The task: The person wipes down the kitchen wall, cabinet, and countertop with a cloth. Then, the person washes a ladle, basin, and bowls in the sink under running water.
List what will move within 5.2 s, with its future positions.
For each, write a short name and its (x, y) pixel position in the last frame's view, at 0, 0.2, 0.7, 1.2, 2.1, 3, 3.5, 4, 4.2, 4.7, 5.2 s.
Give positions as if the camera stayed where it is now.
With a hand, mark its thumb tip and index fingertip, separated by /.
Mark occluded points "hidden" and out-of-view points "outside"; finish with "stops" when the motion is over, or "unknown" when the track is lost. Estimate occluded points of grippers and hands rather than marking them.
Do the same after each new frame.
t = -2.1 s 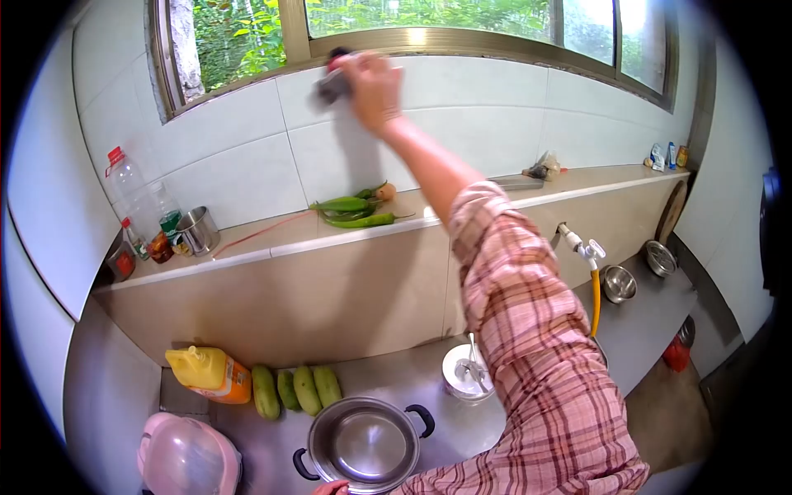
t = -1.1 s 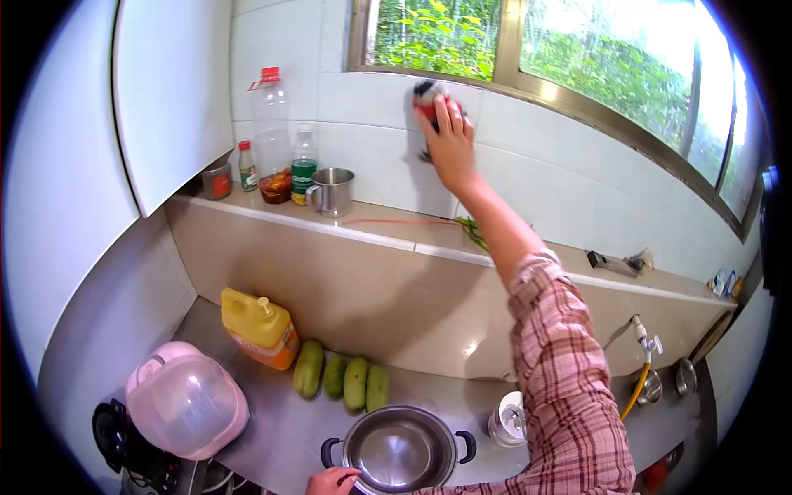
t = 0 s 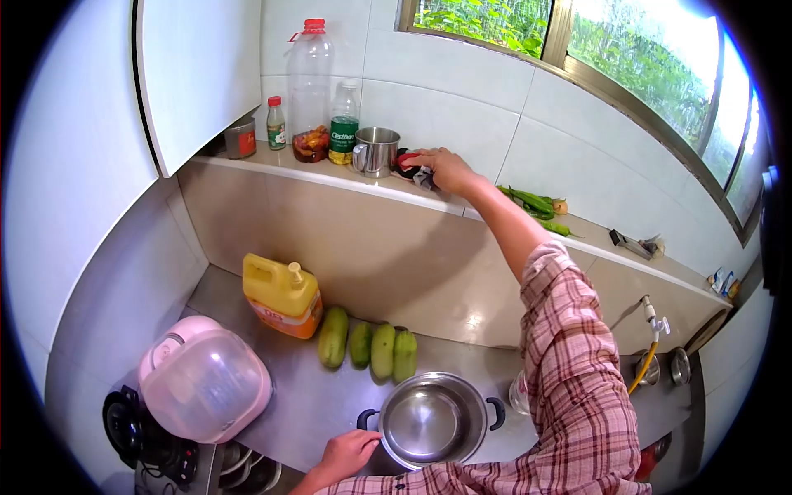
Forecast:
grey, black and red cloth: (415, 168) (426, 170) (384, 182) (447, 156) (400, 212) (375, 195) (405, 164) (362, 171) (404, 235) (382, 171) (371, 175)
stainless steel mug: (376, 151) (376, 151) (376, 151) (377, 137) (334, 138) (299, 210) (288, 232) (282, 223) (280, 215) (308, 239) (320, 214)
left hand: (377, 442)/(380, 435) (378, 431)/(380, 419) (353, 175)/(339, 162) (365, 138)/(363, 145) (285, 149)/(288, 159) (261, 227)/(265, 252) (247, 248)/(254, 269) (248, 235)/(255, 255) (247, 229)/(261, 237) (280, 246)/(277, 266) (298, 219)/(301, 236)
right hand: (438, 171)/(409, 166) (441, 167)/(425, 165) (404, 183)/(383, 176) (462, 161)/(450, 147) (413, 194)/(402, 192) (393, 193)/(390, 173) (407, 160)/(404, 156) (366, 180)/(360, 168) (418, 229)/(416, 230) (384, 178)/(384, 155) (383, 182)/(375, 167)

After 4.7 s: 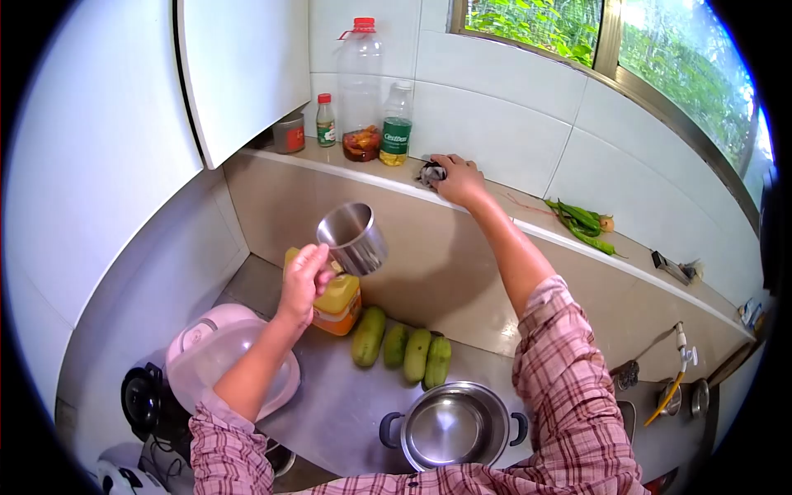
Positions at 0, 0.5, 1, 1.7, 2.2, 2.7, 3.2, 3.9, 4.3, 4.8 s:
grey, black and red cloth: (432, 174) (421, 177) (457, 193) (464, 194) (462, 196) (468, 195) (476, 191) (565, 209) (535, 213) (638, 243)
stainless steel mug: (353, 239) (368, 215) (437, 147) (425, 153) stops
bunch of green chili peppers: (580, 224) (580, 224) (580, 224) (580, 224) (586, 224) (579, 213) (593, 189) (534, 150) (540, 166) (523, 188)
left hand: (325, 244)/(320, 264) (345, 219)/(347, 236) (432, 144)/(426, 160) (591, 246)/(603, 200) (585, 237)/(582, 220) (573, 217)/(576, 210) (586, 187)/(592, 180) (515, 157)/(522, 133) (521, 165)/(528, 151) (505, 190)/(514, 178)
right hand: (434, 182)/(434, 158) (433, 185)/(425, 170) (464, 212)/(459, 193) (463, 211)/(464, 196) (461, 217)/(464, 198) (467, 212)/(469, 203) (468, 215)/(467, 195) (575, 212)/(570, 210) (545, 220)/(536, 204) (649, 235)/(642, 230)

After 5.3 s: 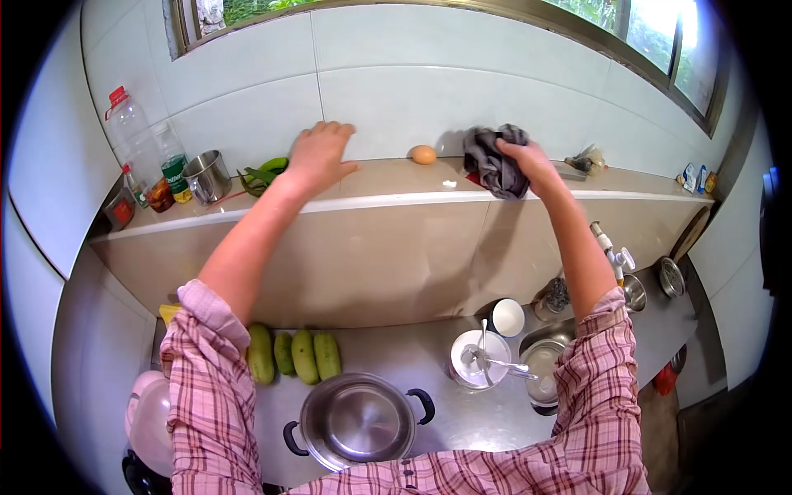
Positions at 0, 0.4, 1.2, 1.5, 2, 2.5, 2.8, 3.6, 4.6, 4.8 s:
grey, black and red cloth: (495, 161) (465, 157) (393, 159) (451, 179) (399, 166) (468, 220) (464, 154) (557, 228) (419, 30) (271, 82)
brown egg: (423, 155) (431, 157) (341, 168) (345, 170) (344, 168) (346, 169) (348, 169) (354, 168) (402, 157) (402, 157)
left hand: (353, 165)/(352, 131) (424, 160)/(438, 148) (347, 175)/(342, 154) (348, 178)/(345, 157) (345, 175)/(343, 155) (349, 178)/(349, 158) (349, 178)/(355, 155) (357, 175)/(361, 156) (254, 237)/(252, 208) (245, 243)/(243, 210)
right hand: (499, 139)/(496, 146) (474, 169)/(473, 151) (406, 159)/(399, 157) (442, 168)/(436, 164) (411, 170)/(394, 157) (482, 207)/(467, 202) (472, 162)/(469, 147) (568, 218)/(563, 210) (402, 45)/(422, 25) (267, 89)/(258, 76)

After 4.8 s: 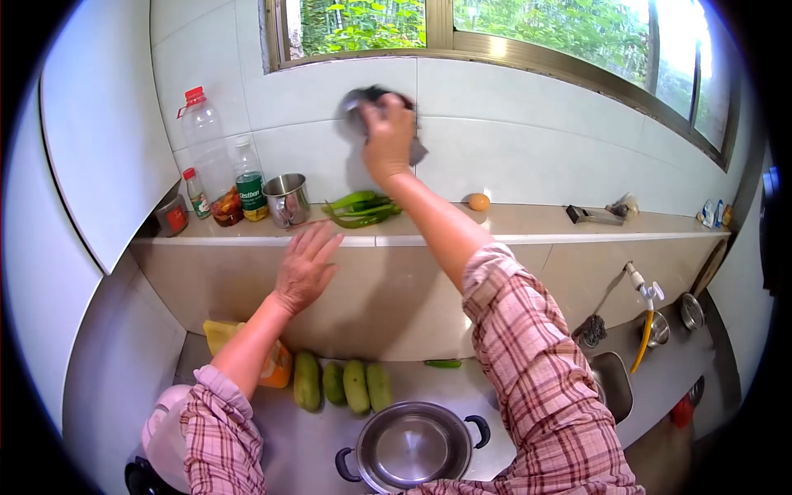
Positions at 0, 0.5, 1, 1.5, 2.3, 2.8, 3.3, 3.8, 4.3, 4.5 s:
grey, black and red cloth: (377, 118) (518, 126) (321, 82) (221, 29) (324, 120) (322, 151) (90, 219) (97, 204) hidden hidden
left hand: (333, 268)/(339, 236) (336, 272)/(339, 238) (336, 271)/(336, 238) (332, 271)/(331, 237) (327, 275)/(327, 240) (310, 296)/(318, 257) (83, 417)/(62, 387) unknown
right hand: (373, 123)/(366, 110) (527, 136)/(520, 120) (323, 90)/(308, 73) (219, 18)/(219, 1) (338, 131)/(314, 112) (336, 139)/(317, 116) (95, 197)/(85, 162) (101, 201)/(99, 178) unknown

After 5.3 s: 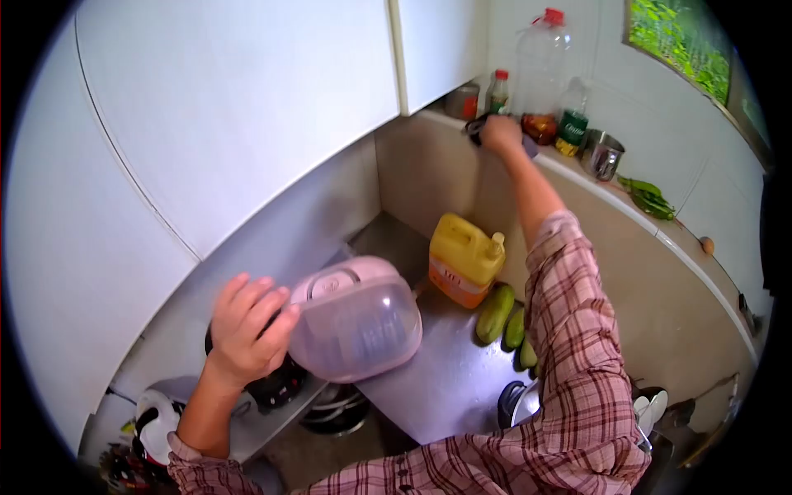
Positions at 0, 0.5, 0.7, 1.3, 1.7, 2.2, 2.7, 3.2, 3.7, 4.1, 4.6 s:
grey, black and red cloth: (493, 132) (489, 167) (493, 186) (431, 252) (408, 149) (397, 164) (388, 244) (360, 253) (391, 265) (389, 232) (331, 287)
left hand: (282, 320)/(291, 309) (332, 308)/(322, 288) (338, 309)/(327, 293) (344, 309)/(331, 277) (338, 306)/(321, 277) (336, 314)/(320, 282) stops
right hand: (488, 129)/(492, 127) (494, 178)/(484, 173) (496, 192)/(486, 188) (438, 236)/(426, 224) (410, 146)/(407, 141) (385, 172)/(385, 160) (390, 241)/(391, 239) (362, 259)/(352, 253) (398, 266)/(394, 262) (382, 238)/(386, 230) (337, 306)/(328, 310)

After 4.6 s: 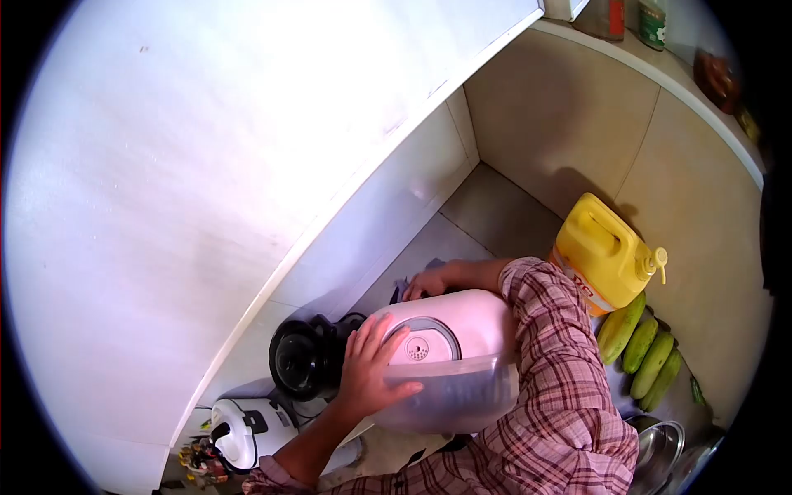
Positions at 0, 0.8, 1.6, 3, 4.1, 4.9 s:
grey, black and red cloth: (416, 281) hidden (454, 223) hidden (555, 343) (515, 267)
right hand: (425, 307)/(413, 313) (409, 117)/(422, 94) (432, 232)/(426, 227) (389, 291)/(378, 293) (555, 320)/(557, 322) (522, 287)/(525, 261)

